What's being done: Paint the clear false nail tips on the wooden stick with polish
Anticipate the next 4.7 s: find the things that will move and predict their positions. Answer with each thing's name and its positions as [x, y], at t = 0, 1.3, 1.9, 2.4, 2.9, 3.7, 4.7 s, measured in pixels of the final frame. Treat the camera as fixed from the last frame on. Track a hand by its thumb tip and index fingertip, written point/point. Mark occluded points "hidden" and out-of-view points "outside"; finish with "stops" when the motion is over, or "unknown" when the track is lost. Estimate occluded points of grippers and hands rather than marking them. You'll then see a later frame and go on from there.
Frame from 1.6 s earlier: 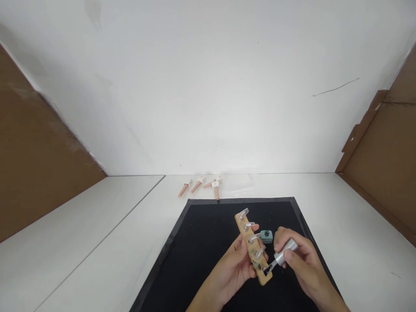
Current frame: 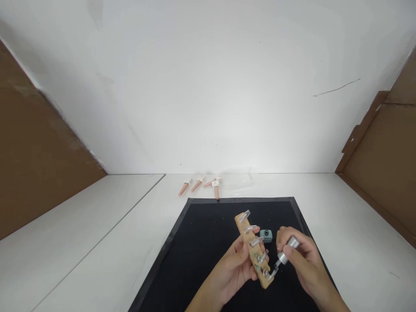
right hand: [284, 245]/[281, 258] [288, 242]/[284, 257] [289, 251]/[282, 262] [289, 255]/[281, 266] [289, 256]/[282, 265] [288, 245]/[285, 259] [283, 245]/[282, 260]

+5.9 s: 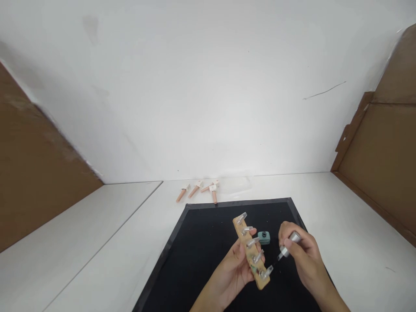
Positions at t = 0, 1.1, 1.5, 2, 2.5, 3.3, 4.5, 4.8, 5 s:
wooden nail stand with clear nail tips: [252, 252] [254, 262] [253, 265] [256, 272] [256, 271] stops
nail polish brush with silver cap: [289, 245] [289, 250] [288, 248] [286, 248] [285, 250] [283, 257] [283, 250] [285, 258] [286, 250]
left hand: [244, 243]/[255, 233] [247, 253]/[259, 240] [246, 258]/[258, 243] [249, 273]/[259, 248] [250, 274]/[260, 251] [251, 279]/[259, 253] stops
right hand: [283, 237]/[285, 253] [286, 242]/[283, 255] [285, 238]/[282, 253] [283, 239]/[280, 254] [281, 240]/[280, 258] [280, 248]/[276, 260] [280, 240]/[279, 255] [282, 250]/[277, 262] [281, 240]/[281, 257]

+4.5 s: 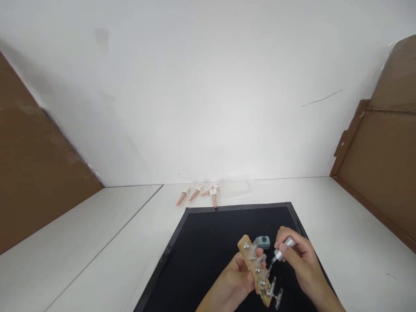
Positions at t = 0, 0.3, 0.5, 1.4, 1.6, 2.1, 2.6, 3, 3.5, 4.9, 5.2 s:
right hand: [280, 241]/[279, 255] [282, 250]/[277, 261] [281, 241]/[281, 257] [280, 250]/[277, 262] [282, 239]/[284, 257] [284, 237]/[283, 255] [284, 248]/[273, 251] [283, 239]/[278, 252] [282, 239]/[278, 252] [279, 243]/[274, 251] [283, 236]/[278, 248]

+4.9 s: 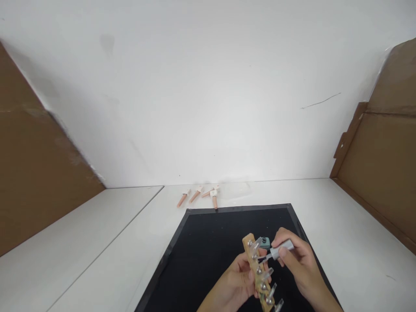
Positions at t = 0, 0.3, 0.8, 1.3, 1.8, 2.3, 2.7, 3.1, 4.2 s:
wooden nail stand with clear nail tips: [259, 272] [257, 274] [258, 268] [262, 264] [262, 265] [263, 266] [260, 267] [262, 266] [257, 263]
nail polish brush with silver cap: [280, 251] [285, 247] [286, 245] [281, 245] [281, 244] [282, 245] [287, 242] [282, 245] [284, 244]
left hand: [254, 276]/[263, 255] [253, 276]/[262, 254] [255, 269]/[263, 251] [259, 265]/[266, 249] [259, 266]/[266, 250] [260, 267]/[268, 251] [257, 268]/[265, 251] [259, 269]/[266, 250] [253, 263]/[261, 246]
right hand: [280, 245]/[274, 252] [283, 238]/[278, 249] [286, 239]/[280, 246] [280, 241]/[275, 246] [280, 240]/[276, 247] [281, 241]/[276, 247] [285, 235]/[281, 245] [281, 240]/[276, 246] [288, 247]/[279, 244]

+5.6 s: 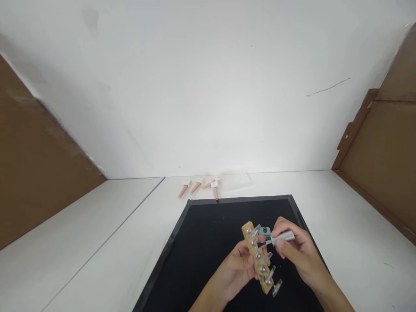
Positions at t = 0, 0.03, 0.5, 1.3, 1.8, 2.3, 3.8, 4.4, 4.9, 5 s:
wooden nail stand with clear nail tips: [257, 257] [257, 257] [255, 258] [254, 258] [256, 258] [252, 261] [252, 265] [251, 267] [247, 271] [248, 272]
nail polish brush with silver cap: [281, 238] [281, 238] [284, 237] [283, 236] [281, 238] [284, 234] [291, 235] stops
left hand: [254, 259]/[262, 241] [254, 259]/[262, 241] [251, 261]/[259, 241] [251, 259]/[259, 240] [253, 260]/[261, 242] [249, 262]/[258, 243] [249, 257]/[263, 241] [249, 241]/[266, 246] [250, 247]/[266, 249] [250, 249]/[266, 251]
right hand: [276, 238]/[272, 241] [276, 238]/[271, 241] [280, 235]/[276, 240] [277, 235]/[275, 241] [278, 238]/[273, 239] [279, 229]/[276, 238] [286, 230]/[285, 238] stops

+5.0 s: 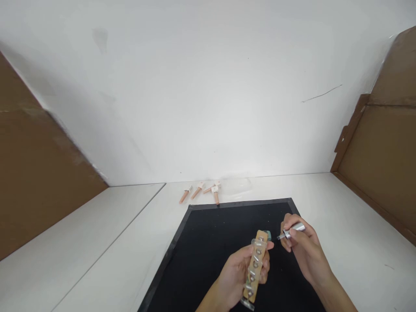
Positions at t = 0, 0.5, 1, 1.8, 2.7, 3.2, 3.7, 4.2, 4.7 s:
wooden nail stand with clear nail tips: [255, 267] [256, 263] [257, 262] [256, 260] [256, 257] [257, 257] [256, 257] [254, 258] [251, 258]
nail polish brush with silver cap: [293, 231] [292, 237] [289, 241] [289, 238] [285, 233] [283, 234] [284, 234] [285, 232] [289, 229]
left hand: [256, 246]/[271, 248] [255, 247]/[269, 244] [258, 253]/[267, 244] [256, 250]/[266, 241] [256, 245]/[265, 237] [256, 244]/[265, 235] [255, 246]/[265, 235] [253, 248]/[262, 235] [250, 247]/[259, 235]
right hand: [289, 226]/[287, 235] [290, 235]/[285, 240] [288, 242]/[282, 245] [286, 234]/[283, 241] [280, 234]/[277, 235] [278, 234]/[275, 235] [278, 233]/[276, 235] [279, 230]/[277, 233] [283, 226]/[281, 229]

